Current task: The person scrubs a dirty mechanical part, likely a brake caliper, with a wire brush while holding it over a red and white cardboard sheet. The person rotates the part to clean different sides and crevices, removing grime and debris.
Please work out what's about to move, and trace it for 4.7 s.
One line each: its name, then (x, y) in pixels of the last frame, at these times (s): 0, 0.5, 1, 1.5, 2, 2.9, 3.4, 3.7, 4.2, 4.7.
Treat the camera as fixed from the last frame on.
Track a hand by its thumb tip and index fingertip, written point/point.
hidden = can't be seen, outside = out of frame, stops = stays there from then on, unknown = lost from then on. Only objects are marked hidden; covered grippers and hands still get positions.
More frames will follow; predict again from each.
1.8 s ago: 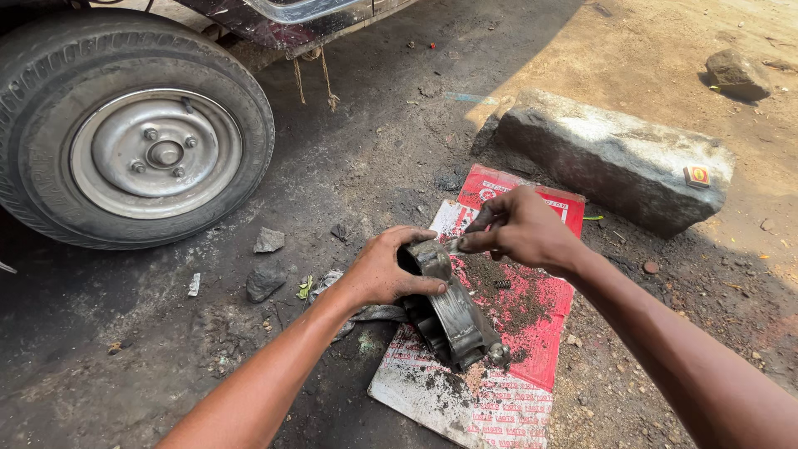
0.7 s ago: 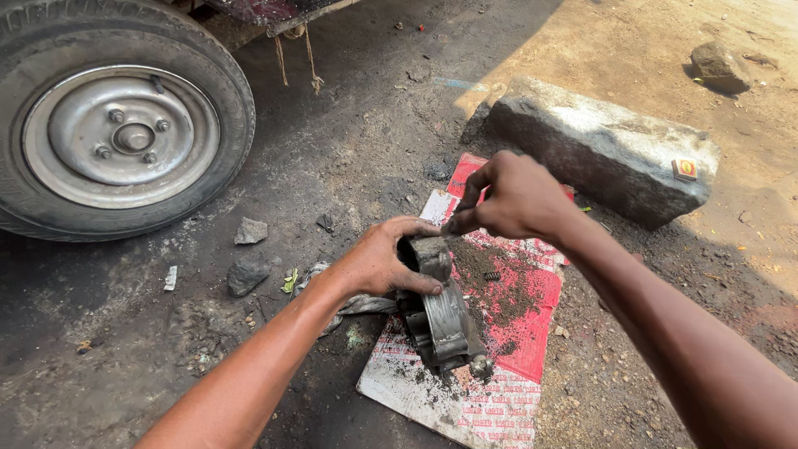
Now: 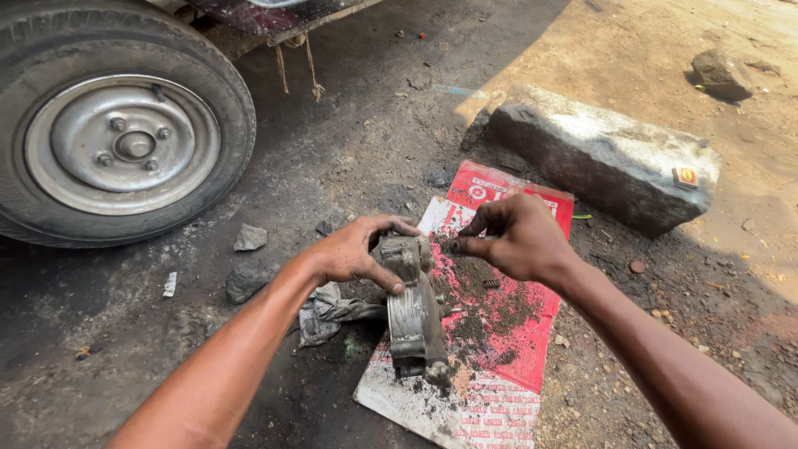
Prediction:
grimy metal engine casing: (413, 307) (389, 311) (400, 298) (401, 297) (399, 297) (400, 292) (395, 288) (409, 292) (403, 281) (402, 282)
small thin metal scraper: (443, 242) (405, 253) (420, 259) (418, 242) (421, 246) (431, 248) (412, 245) (419, 238) (420, 241) (433, 242)
left hand: (396, 296)/(417, 237) (394, 218)/(405, 220) (408, 213)/(410, 213) (405, 212)/(406, 211) (406, 211)/(403, 207) (395, 206)/(381, 195) (397, 199)/(381, 195) (404, 204)/(385, 198) (390, 190)/(368, 191) (391, 195)/(370, 190)
right hand: (462, 247)/(469, 243) (411, 257)/(414, 253) (430, 274)/(436, 260) (422, 250)/(420, 258) (427, 256)/(424, 270) (440, 251)/(440, 265) (418, 257)/(422, 271) (428, 248)/(428, 263) (433, 249)/(429, 263) (443, 248)/(447, 264)

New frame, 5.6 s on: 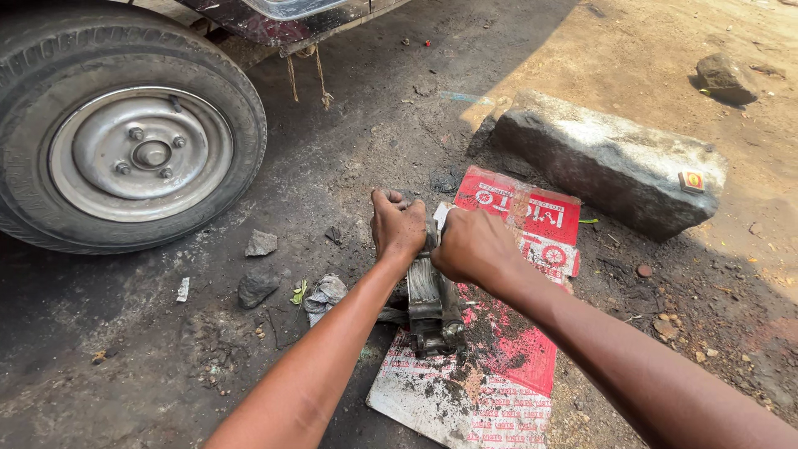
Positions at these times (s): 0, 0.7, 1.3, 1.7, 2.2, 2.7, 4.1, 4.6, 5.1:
grimy metal engine casing: (429, 293) (452, 285) (448, 290) (416, 278) (399, 285) (413, 285) (420, 290) (407, 284) (406, 290)
small thin metal scraper: hidden (474, 278) (457, 257) (445, 283) (427, 277) (431, 287) (438, 268) (434, 297) (435, 276)
left hand: (417, 204)/(395, 199) (444, 199)/(423, 196) (442, 202)/(419, 199) (394, 197)/(375, 196) (375, 207)/(354, 210) (396, 203)/(377, 203) (412, 206)/(389, 204) (394, 202)/(369, 203) (401, 207)/(375, 208)
right hand: (450, 244)/(460, 239) (487, 280)/(488, 275) (465, 259)/(472, 253) (458, 284)/(466, 294) (435, 279)/(438, 284) (445, 293)/(449, 295) (450, 272)/(457, 284) (446, 301)/(445, 303) (444, 281)/(445, 277)

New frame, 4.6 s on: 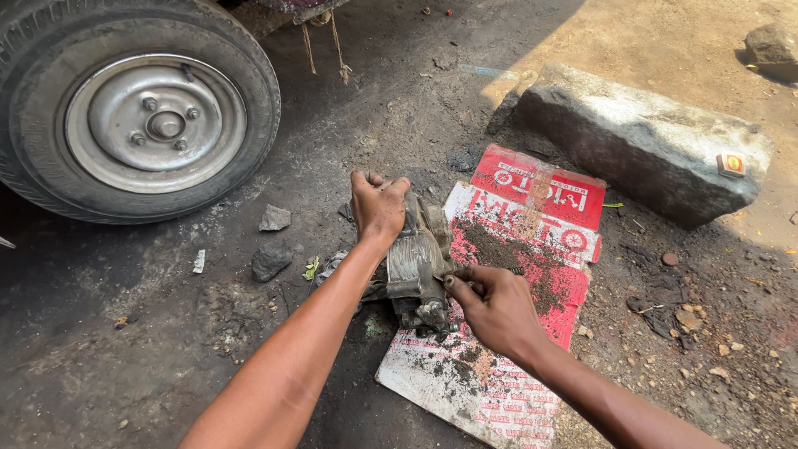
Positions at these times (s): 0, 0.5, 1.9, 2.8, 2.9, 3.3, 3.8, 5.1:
grimy metal engine casing: (415, 264) (413, 271) (408, 272) (407, 270) (410, 272) (419, 280) (417, 269) (420, 285)
small thin metal scraper: (441, 278) (443, 258) (439, 280) (439, 274) (440, 266) (444, 249) (447, 274) (442, 249)
left hand: (402, 181)/(377, 182) (410, 186)/(383, 187) (402, 188)/(376, 188) (396, 187)/(373, 188) (399, 187)/(377, 188) (418, 193)/(396, 193) (415, 182)/(391, 182) (423, 199)/(401, 196)
right hand: (453, 282)/(453, 285) (452, 262)/(454, 259) (449, 282)/(448, 285) (449, 279)/(447, 279) (448, 271)/(445, 273) (451, 253)/(451, 253) (458, 278)/(457, 281) (451, 254)/(445, 269)

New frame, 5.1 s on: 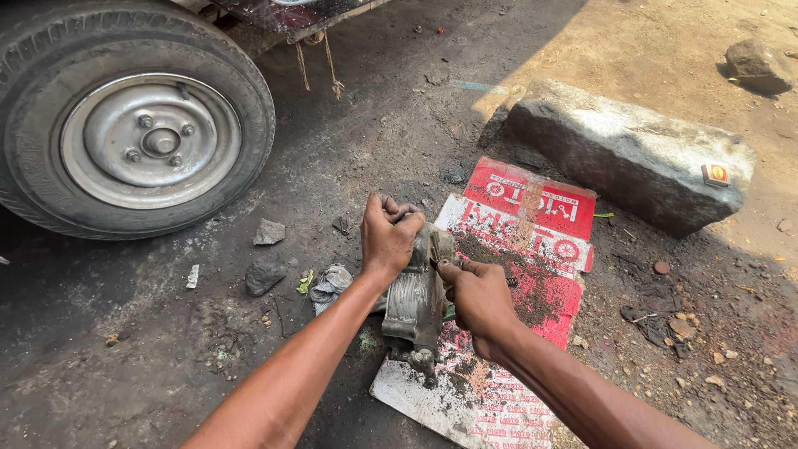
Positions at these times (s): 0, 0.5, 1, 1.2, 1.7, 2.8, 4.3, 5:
small thin metal scraper: (436, 262) (439, 256) (439, 258) (443, 253) (457, 239) hidden hidden (443, 223)
right hand: (446, 267)/(440, 282) (443, 259)/(435, 272) (443, 265)/(438, 283) (448, 257)/(438, 269) (467, 249)/(458, 246) (436, 264)/(445, 273) (440, 269)/(458, 267) (453, 226)/(467, 234)

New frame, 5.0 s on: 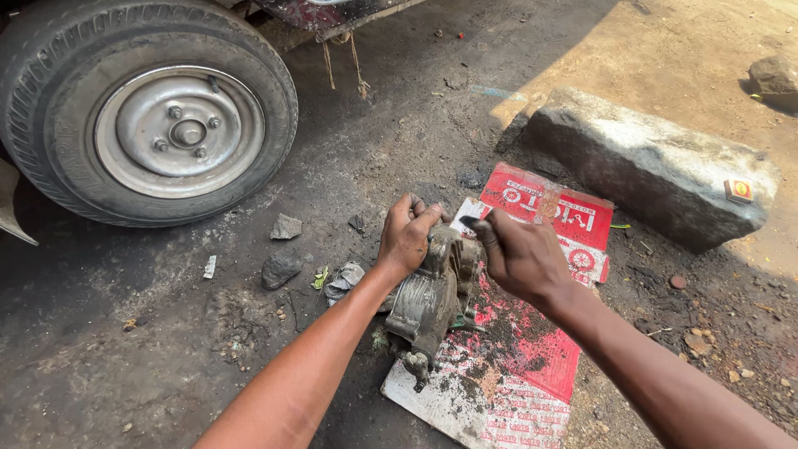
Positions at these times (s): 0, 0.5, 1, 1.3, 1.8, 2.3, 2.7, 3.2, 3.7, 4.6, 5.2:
small thin metal scraper: (469, 222) (481, 222) hidden hidden hidden hidden (498, 196) (469, 223) (439, 253) (467, 222) (464, 230)
left hand: (438, 205)/(421, 216) (428, 210)/(412, 220) (429, 209)/(413, 222) (432, 208)/(420, 220) (436, 210)/(419, 220) (429, 209)/(416, 215) (427, 203)/(417, 216) (431, 191)/(434, 210) (433, 193)/(439, 215) (440, 187)/(446, 209) (438, 186)/(443, 206)
right hand: (479, 225)/(492, 234) (491, 227)/(487, 254) (446, 266)/(448, 282) (461, 253)/(461, 269) (455, 268)/(459, 277) (455, 278)/(467, 289) (505, 198)/(506, 237) (456, 237)/(471, 258) (445, 254)/(465, 267) (476, 219)/(500, 251) (469, 227)/(488, 249)

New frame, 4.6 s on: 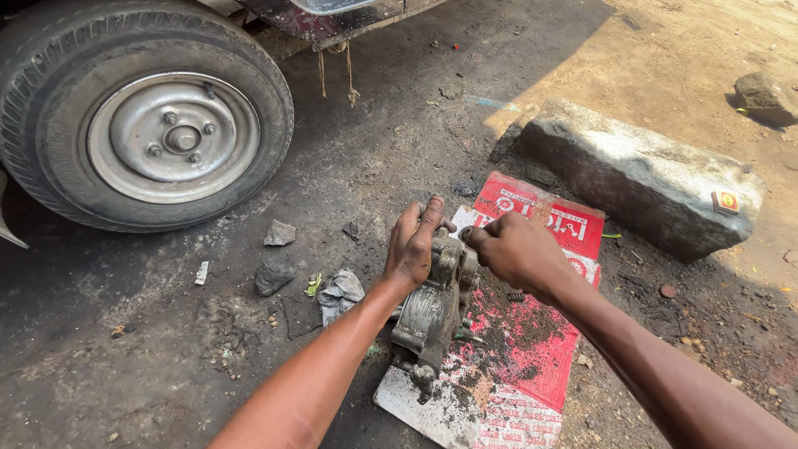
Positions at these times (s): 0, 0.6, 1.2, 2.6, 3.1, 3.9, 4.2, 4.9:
grimy metal engine casing: (431, 306) (431, 311) (431, 306) (430, 299) (426, 301) (417, 296) (421, 289) (425, 288)
small thin metal scraper: (461, 234) (459, 242) (457, 253) hidden hidden hidden hidden hidden
left hand: (434, 200)/(440, 222) (432, 199)/(437, 218) (434, 198)/(439, 218) (434, 191)/(438, 216) (432, 192)/(438, 212) (426, 203)/(410, 236) (432, 188)/(414, 220) (441, 190)/(423, 212)
right hand: (470, 232)/(495, 263) (463, 239)/(482, 261) (459, 250)/(473, 283) (439, 279)/(468, 287) (443, 261)/(463, 272) (474, 287)/(486, 297) (478, 284)/(490, 301) (480, 279)/(493, 290)

